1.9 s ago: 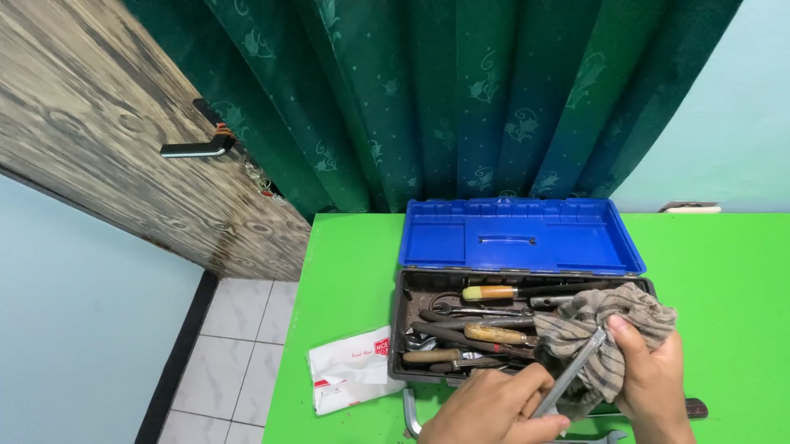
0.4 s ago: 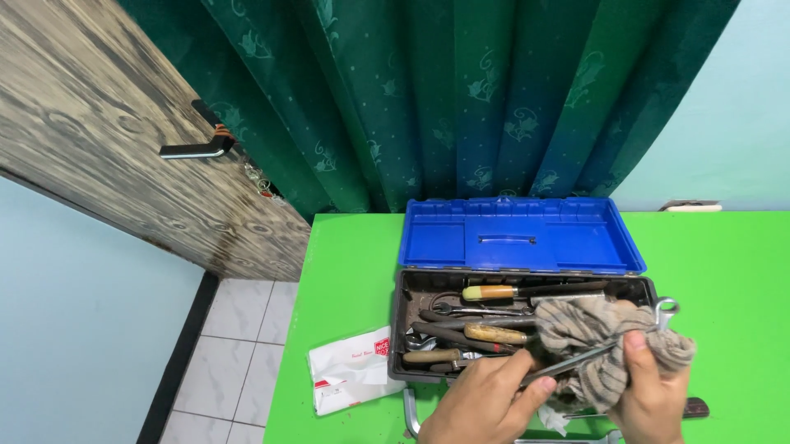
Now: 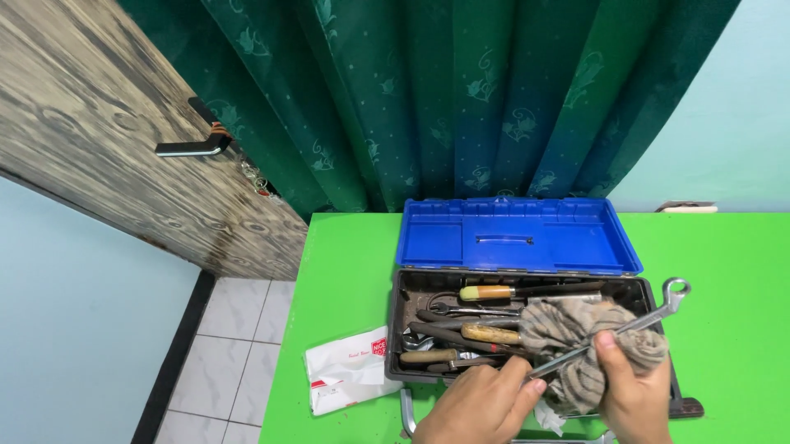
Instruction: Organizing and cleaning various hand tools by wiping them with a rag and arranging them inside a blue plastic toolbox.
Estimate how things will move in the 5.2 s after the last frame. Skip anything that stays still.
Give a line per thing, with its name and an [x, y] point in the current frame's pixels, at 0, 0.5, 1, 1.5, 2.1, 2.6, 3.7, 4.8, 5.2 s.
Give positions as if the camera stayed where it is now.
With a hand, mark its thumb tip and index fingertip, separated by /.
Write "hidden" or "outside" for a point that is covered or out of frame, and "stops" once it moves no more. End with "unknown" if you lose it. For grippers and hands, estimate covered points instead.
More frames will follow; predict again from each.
striped gray-beige rag: [580, 345] [584, 343] [547, 354] [546, 355] [530, 417] [539, 395] [597, 357] outside outside
silver offset ring wrench: [592, 347] [615, 335] [607, 321] [613, 322] [498, 366] [462, 352] [525, 366] outside outside
left hand: [540, 387]/[516, 386] [533, 389]/[509, 392] [543, 391]/[515, 393] [543, 390]/[519, 390] [526, 368]/[527, 387] [460, 340]/[484, 357] [536, 368]/[527, 372] outside outside
right hand: [603, 332]/[598, 312] [602, 334]/[604, 312] [541, 351]/[540, 361] [541, 358]/[528, 342] [511, 429]/[521, 423] [530, 397]/[522, 362] [596, 349]/[593, 320] outside outside

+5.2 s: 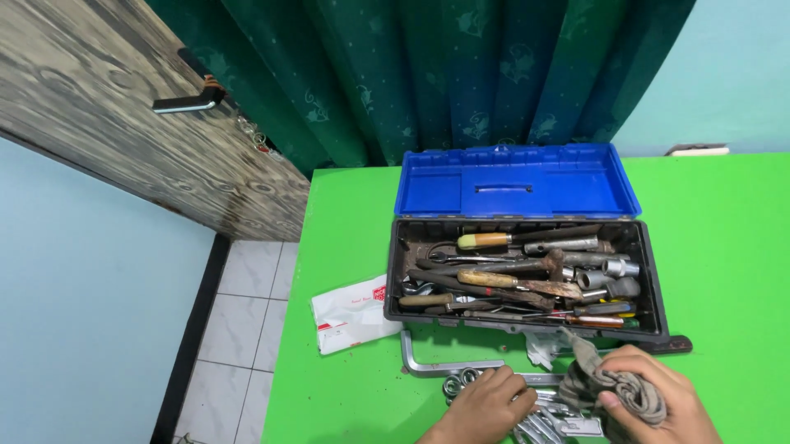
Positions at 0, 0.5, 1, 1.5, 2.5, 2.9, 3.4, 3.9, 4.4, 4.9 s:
striped gray-beige rag: [614, 388] [586, 378] [587, 369] [579, 302] [587, 300] [586, 300] [544, 307] [573, 310] [582, 309] [585, 272]
silver open-end wrench: [480, 258] [480, 258] [480, 258] [480, 258] [480, 258] [477, 251] [505, 281] [548, 289] [580, 273] [566, 252]
left hand: [532, 404]/[525, 397] [533, 410]/[524, 403] [539, 385]/[525, 383] [446, 268]/[461, 255] [446, 258]/[452, 253] [447, 248]/[450, 255] [500, 289]/[499, 283] [515, 284]/[511, 279] [542, 299]/[529, 305] [565, 315]/[523, 302]
right hand: [600, 398]/[600, 375] [576, 384]/[577, 366] [575, 371]/[574, 352] [549, 300]/[554, 295] [563, 297]/[560, 280] [563, 298]/[561, 282] [514, 317]/[519, 274] [548, 292]/[537, 278] [586, 277]/[582, 255] [605, 284]/[629, 231]

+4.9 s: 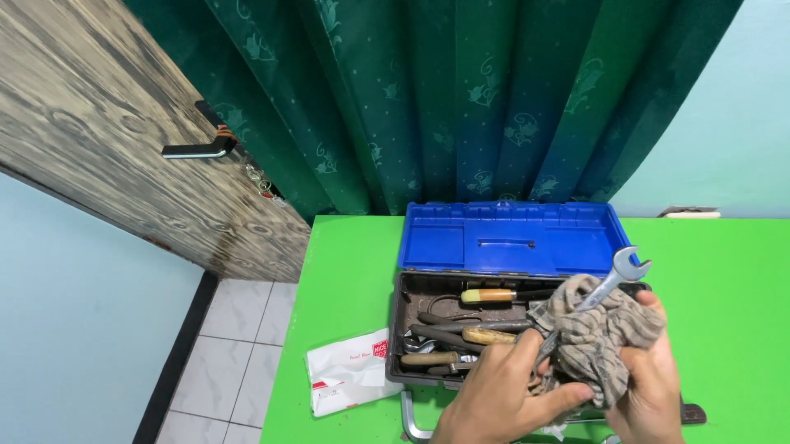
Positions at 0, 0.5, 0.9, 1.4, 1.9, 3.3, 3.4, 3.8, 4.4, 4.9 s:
striped gray-beige rag: [595, 335] [576, 331] [605, 360] [649, 358] [628, 349] [616, 312] [613, 309] [613, 320] [614, 309] [607, 303]
silver open-end wrench: [575, 314] [571, 316] [595, 342] [602, 360] [574, 347] [560, 341] [557, 341] [562, 349] [555, 359] [551, 354]
left hand: [586, 390]/[538, 370] [551, 358]/[530, 360] [570, 379]/[538, 373] [576, 374]/[580, 386] [561, 366]/[545, 372] [540, 359]/[522, 369] [537, 357]/[518, 369] [538, 364]/[522, 376] [540, 369]/[528, 380] [536, 364]/[522, 377]
right hand: [617, 350]/[637, 296] [576, 362]/[578, 319] [628, 332]/[612, 313] [695, 333]/[670, 317] [702, 325]/[658, 279] [606, 352]/[613, 325] [608, 339]/[627, 301] [601, 334]/[600, 304] [608, 340]/[617, 312] [590, 339]/[646, 297]

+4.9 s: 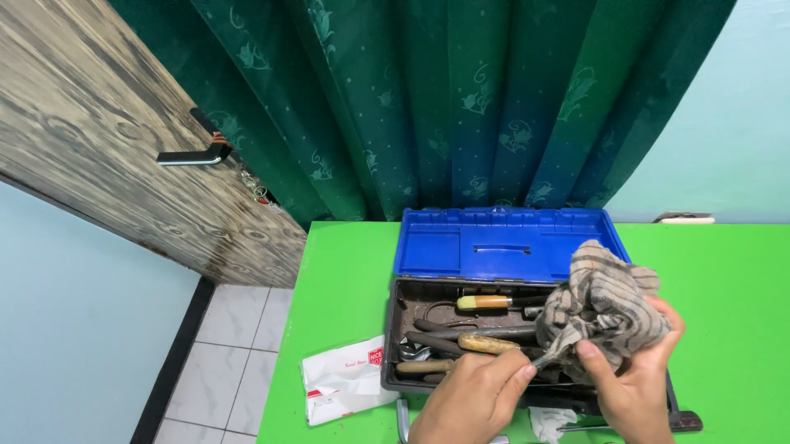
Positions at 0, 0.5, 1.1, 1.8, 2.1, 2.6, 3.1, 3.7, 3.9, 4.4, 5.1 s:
striped gray-beige rag: [602, 308] [607, 317] [630, 302] [584, 320] [581, 333] [595, 371] [602, 358] [619, 347] [595, 328] [601, 362] [639, 349]
silver open-end wrench: [546, 360] [560, 367] [541, 351] [529, 354] [532, 362] [551, 383] [560, 372] [559, 361] [541, 348] [552, 379] [561, 397]
left hand: [531, 370]/[517, 383] [547, 380]/[531, 384] [524, 362]/[509, 376] [516, 366]/[499, 377] [520, 373]/[504, 384] [540, 392]/[524, 391] [547, 385]/[528, 387] [541, 373]/[531, 377] [526, 365]/[507, 375] [537, 389]/[513, 394] [543, 411]/[530, 398]
right hand: [585, 345]/[641, 303] [625, 329]/[644, 308] [668, 339]/[664, 286] [559, 344]/[588, 304] [568, 358]/[583, 308] [577, 360]/[591, 347] [620, 336]/[600, 318] [644, 326]/[588, 298] [589, 373]/[607, 314] [604, 357]/[616, 341] [656, 369]/[639, 312]

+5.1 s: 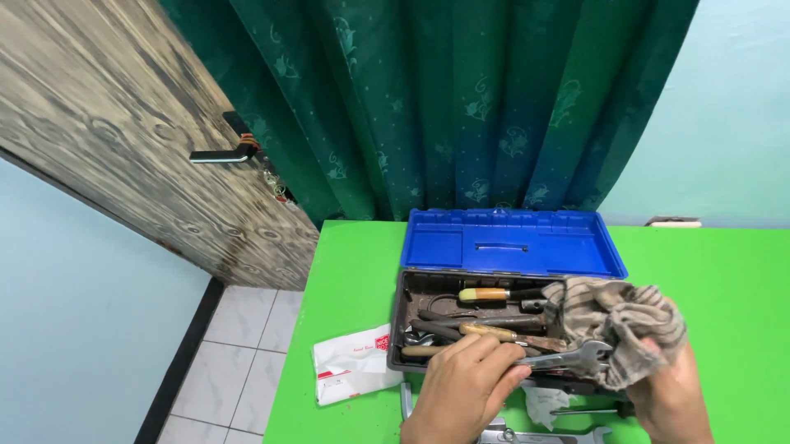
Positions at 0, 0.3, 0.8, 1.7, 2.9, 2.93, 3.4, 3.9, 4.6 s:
striped gray-beige rag: [617, 326] [608, 378] [652, 427] [616, 423] [591, 415] [591, 415] [586, 393] [616, 345] [597, 352]
silver open-end wrench: [544, 361] [554, 393] outside outside outside outside outside hidden hidden
left hand: [527, 369]/[518, 362] [544, 402]/[528, 399] outside outside outside outside [532, 421]/[531, 402] [465, 309]/[474, 295] [472, 303]/[481, 299]
right hand: [630, 341]/[619, 295] [623, 371]/[615, 349] [673, 424]/[671, 399] [631, 420]/[626, 396] [599, 415]/[597, 389] [599, 416]/[596, 389] [587, 391]/[585, 365] [604, 341]/[611, 283] [581, 352]/[582, 303]

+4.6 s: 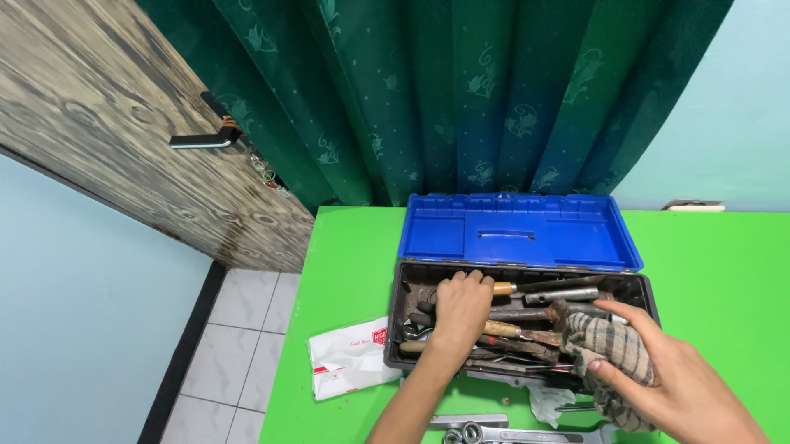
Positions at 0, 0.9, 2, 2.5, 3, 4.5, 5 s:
striped gray-beige rag: [607, 360] [625, 305] [624, 308] [597, 311] [596, 301] [584, 315] [608, 320]
rusty putty knife with orange-yellow handle: [523, 287] [543, 302] [550, 336] [527, 303] [536, 334] [533, 331] [542, 342]
left hand: [473, 298]/[482, 294] [503, 345]/[502, 321] [538, 357]/[529, 359] [507, 341]/[503, 343] [530, 354]/[521, 358] [524, 365]/[511, 368] [533, 367]/[524, 365]
right hand: [590, 360]/[592, 305] [639, 307]/[654, 266] [611, 315]/[632, 297] [628, 321]/[645, 290] [574, 308]/[594, 279] [575, 327]/[607, 284] [576, 325]/[600, 296]

